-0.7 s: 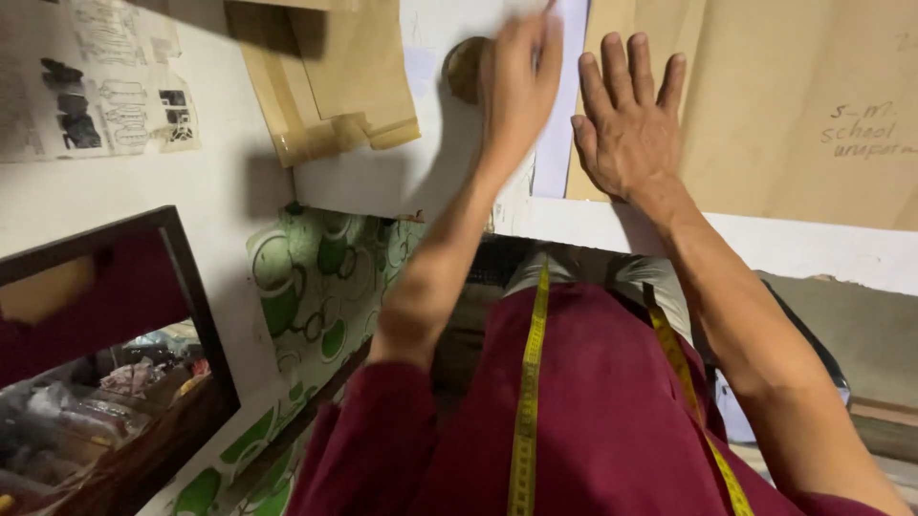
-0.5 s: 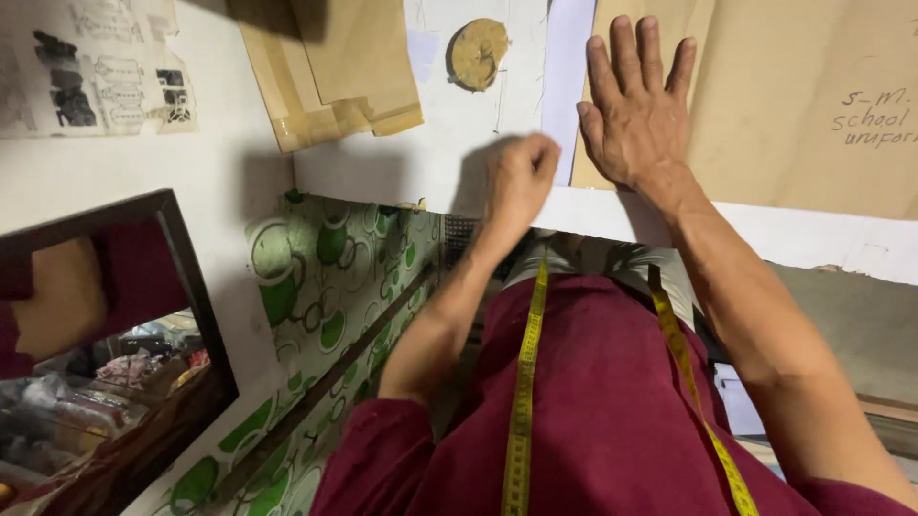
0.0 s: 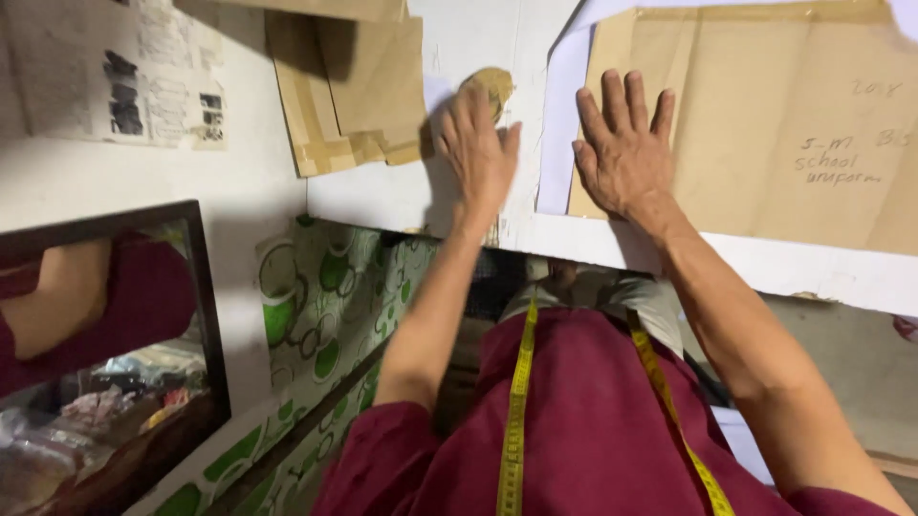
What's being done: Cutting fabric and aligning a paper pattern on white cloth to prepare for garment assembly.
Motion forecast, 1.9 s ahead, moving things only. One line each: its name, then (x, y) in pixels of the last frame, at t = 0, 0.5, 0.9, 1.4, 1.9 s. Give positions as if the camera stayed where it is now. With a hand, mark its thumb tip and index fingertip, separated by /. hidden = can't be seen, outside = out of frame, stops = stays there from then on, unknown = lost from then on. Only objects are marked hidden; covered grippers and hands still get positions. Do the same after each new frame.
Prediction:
round tan pattern weight: (486, 95) (512, 69) (584, 77) (704, 91) (704, 91)
left hand: (521, 125)/(483, 86) (531, 82)/(525, 65) (755, 70)/(769, 46) (522, 78)/(527, 74) (319, 7)/(333, 24)
right hand: (575, 142)/(582, 89) (573, 146)/(579, 94) (572, 150)/(577, 105) (573, 146)/(583, 98) (578, 165)/(597, 108)

